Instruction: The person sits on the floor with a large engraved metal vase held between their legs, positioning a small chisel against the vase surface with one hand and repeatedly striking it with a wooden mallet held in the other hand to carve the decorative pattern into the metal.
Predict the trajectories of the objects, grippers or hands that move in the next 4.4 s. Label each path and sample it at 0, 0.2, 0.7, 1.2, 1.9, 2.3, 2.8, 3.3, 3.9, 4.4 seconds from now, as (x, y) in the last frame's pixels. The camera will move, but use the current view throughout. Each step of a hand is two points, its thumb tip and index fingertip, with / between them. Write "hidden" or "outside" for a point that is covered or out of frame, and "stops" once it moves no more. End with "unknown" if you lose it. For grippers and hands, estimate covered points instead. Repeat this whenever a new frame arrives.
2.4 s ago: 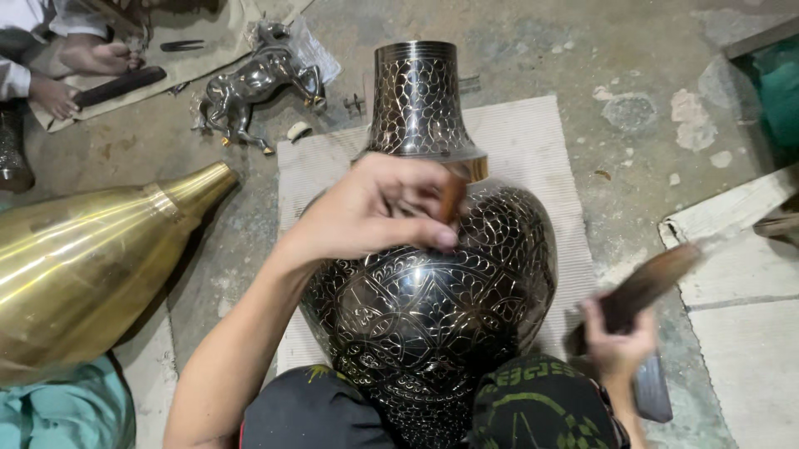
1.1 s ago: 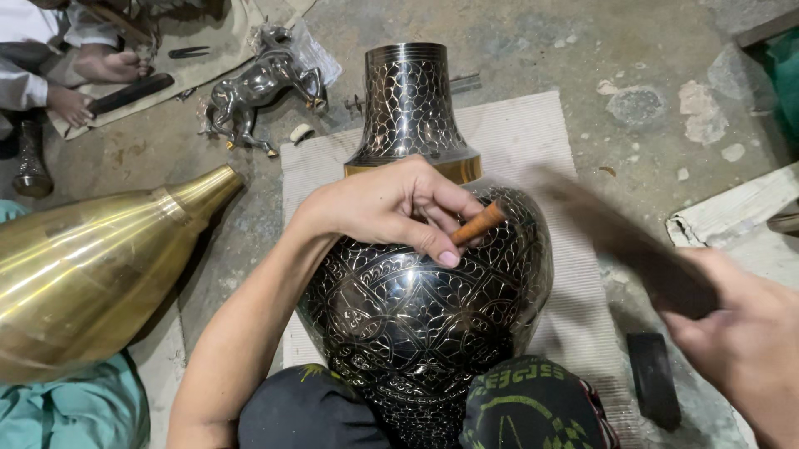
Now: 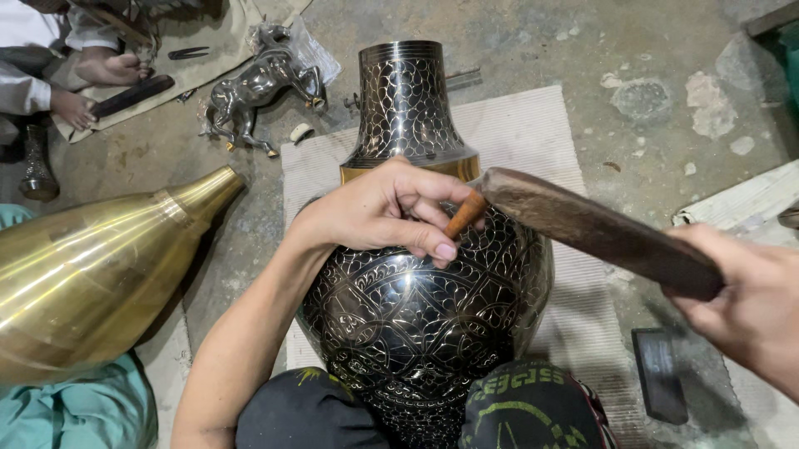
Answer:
small orange-handled chisel: (463, 216) (464, 215) (464, 214) (465, 214) (465, 216) (465, 219) (472, 225) (485, 244) (486, 228) (483, 229)
dark wooden mallet stick: (599, 232) (603, 230) (656, 212) (669, 182) (670, 225) (629, 249) (714, 241) (711, 290) (595, 273) (683, 262)
left hand: (448, 253)/(484, 211) (447, 252)/(485, 207) (449, 248)/(486, 207) (451, 247)/(485, 214) (448, 250)/(483, 224) (452, 258)/(492, 213) (454, 261)/(493, 217) (455, 277)/(496, 257) (466, 266)/(504, 239) (464, 262)/(502, 236)
right hand: (650, 282)/(655, 254) (654, 287)/(658, 256) (657, 287)/(656, 248) (650, 281)/(670, 240) (648, 280)/(663, 251) (677, 317)/(669, 262) (651, 316)/(668, 284) (656, 324)/(673, 291) (638, 328)/(633, 282) (653, 320)/(666, 295)

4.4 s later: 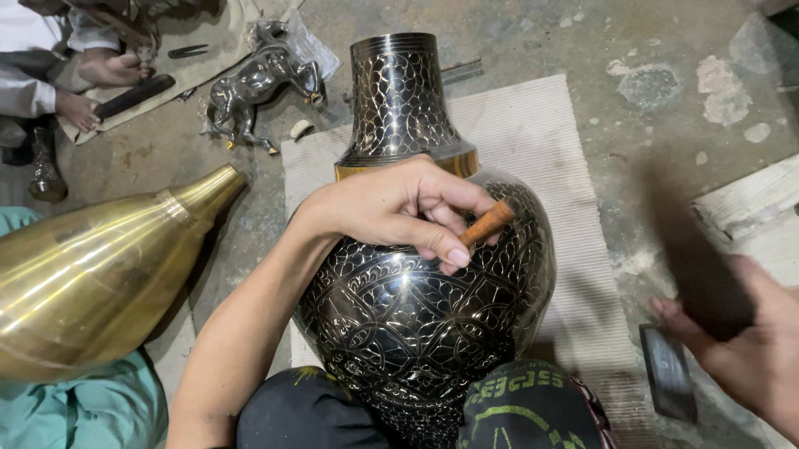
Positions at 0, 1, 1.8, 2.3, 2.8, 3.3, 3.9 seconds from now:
small orange-handled chisel: (483, 226) (486, 224) (484, 223) (482, 229) (489, 235) (498, 253) (500, 238)
dark wooden mallet stick: (693, 256) (622, 256) (620, 254) (612, 267) (655, 280) (689, 304) (604, 273)
left hand: (464, 260)/(503, 233) (466, 258)/(502, 237) (465, 255)/(496, 242) (456, 265)/(503, 232) (466, 272)/(513, 230) (470, 287)/(504, 274) (471, 277)/(506, 253)
right hand: (661, 315)/(675, 289) (670, 320)/(680, 277) (660, 315)/(673, 276) (660, 323)/(666, 288) (645, 321)/(661, 300) (661, 337)/(673, 314) (644, 326)/(650, 280)

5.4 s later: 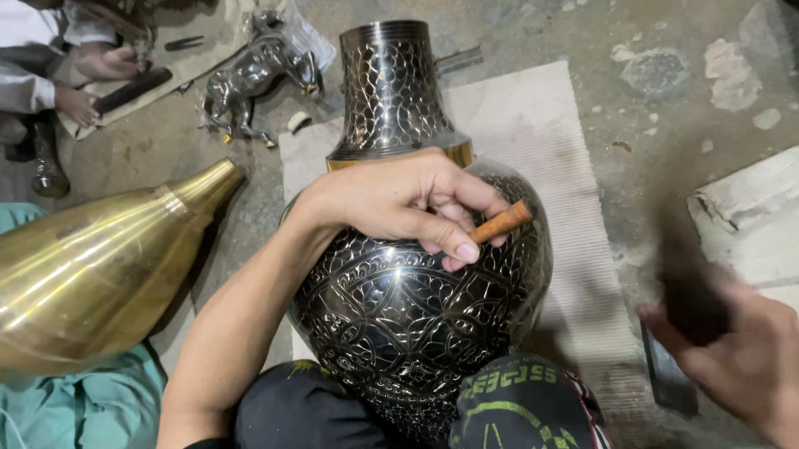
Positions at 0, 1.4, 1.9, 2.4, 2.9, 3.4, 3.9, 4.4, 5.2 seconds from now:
small orange-handled chisel: (498, 224) (503, 234) (508, 258) (511, 242) (509, 244) (512, 243) (512, 239) (511, 242) (510, 245)
dark wooden mallet stick: (687, 262) (600, 287) (685, 339) (612, 309) (674, 295) (631, 292) (730, 262) (696, 302) (740, 282)
left hand: (471, 258)/(511, 234) (475, 276)/(515, 240) (474, 289)/(515, 270) (482, 279)/(505, 262) (479, 276)/(513, 256) (483, 278)/(502, 265) (487, 273)/(510, 263) (480, 272)/(502, 262) (479, 276)/(500, 269)
right hand: (650, 314)/(661, 280) (636, 345)/(648, 299) (652, 364)/(664, 310) (627, 373)/(631, 314) (651, 338)/(668, 305) (650, 337)/(667, 306) (644, 338)/(667, 310) (644, 351)/(665, 312) (652, 348)/(665, 297)

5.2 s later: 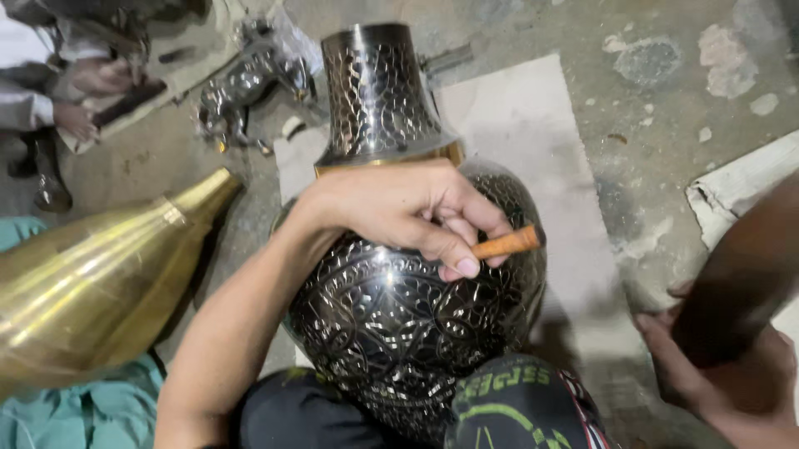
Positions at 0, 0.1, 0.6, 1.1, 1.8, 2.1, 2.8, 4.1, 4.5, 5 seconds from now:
small orange-handled chisel: (503, 244) (502, 245) (507, 250) (510, 265) (510, 255) (510, 255) (513, 253) (509, 264) (510, 262) (512, 276)
dark wooden mallet stick: (743, 272) (629, 288) (686, 306) (730, 333) (675, 310) (666, 337) (709, 291) (620, 310) (585, 310) (673, 351)
left hand: (473, 276)/(495, 269) (470, 277)/(509, 250) (473, 285)/(518, 249) (473, 296)/(491, 286) (478, 290)/(512, 270) (479, 286)/(498, 276) (480, 285)/(509, 274) (470, 291)/(514, 276) (478, 293)/(520, 266) (475, 307)/(515, 282)
right hand: (656, 342)/(668, 289) (667, 359)/(662, 294) (630, 346)/(653, 324) (631, 346)/(659, 318) (653, 352)/(671, 310) (650, 363)/(658, 320) (638, 361)/(659, 322) (644, 376)/(652, 323) (625, 379)/(631, 316) (645, 368)/(658, 316)

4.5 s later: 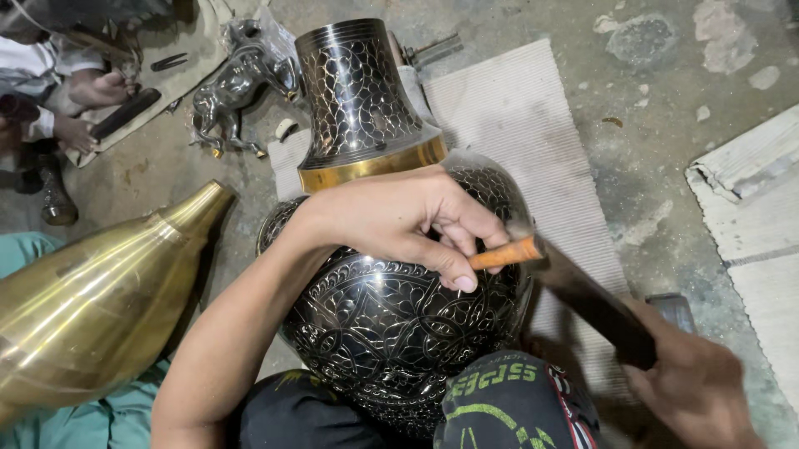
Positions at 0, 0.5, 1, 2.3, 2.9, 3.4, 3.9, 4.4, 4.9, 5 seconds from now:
small orange-handled chisel: (502, 256) (504, 270) (505, 271) (501, 262) (505, 262) (505, 261) (507, 261) (512, 261) hidden hidden
dark wooden mallet stick: (589, 299) (679, 337) (720, 326) (620, 308) (623, 308) (617, 307) (663, 318) (629, 306) (596, 275) (589, 292)
left hand: (470, 289)/(513, 259) (468, 303)/(509, 276) (469, 303)/(480, 294) (473, 294)/(498, 285) (476, 295)/(499, 286) (476, 294)/(497, 286) (473, 289)/(496, 279) (477, 291)/(506, 281) (328, 425)/(327, 423) outside
right hand: (632, 367)/(636, 303) (651, 355)/(662, 303) (616, 335)/(659, 306) (632, 350)/(666, 309) (642, 358)/(651, 324) (625, 357)/(637, 313) (647, 378)/(638, 347) (638, 355)/(649, 316) (602, 327)/(633, 292) (590, 325)/(612, 299)

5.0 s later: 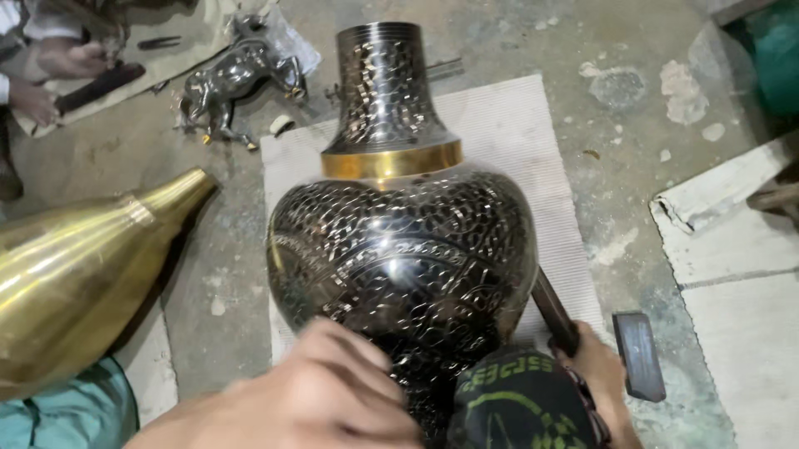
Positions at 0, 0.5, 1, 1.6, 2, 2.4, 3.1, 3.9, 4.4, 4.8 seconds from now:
small orange-handled chisel: hidden hidden hidden (213, 209) (264, 228) (282, 211) (287, 209) (292, 232) (385, 242) (452, 236)
dark wooden mallet stick: (554, 312) (551, 313) hidden hidden hidden hidden hidden hidden (651, 235) (651, 242)
left hand: outside outside outside (240, 217)/(246, 224) (276, 223)/(281, 229) (294, 201)/(301, 207) (297, 207)/(302, 202) (320, 261)/(316, 226) (398, 277)/(402, 246) (452, 273)/(468, 218)
right hand: (554, 343)/(575, 320) (543, 330)/(562, 312) (547, 332)/(566, 318) (570, 252)/(572, 245) (578, 193)/(532, 200) (597, 224)/(541, 231) (602, 264)/(596, 245) (589, 320)/(606, 311) (626, 311)/(629, 305) (622, 316)/(651, 295)

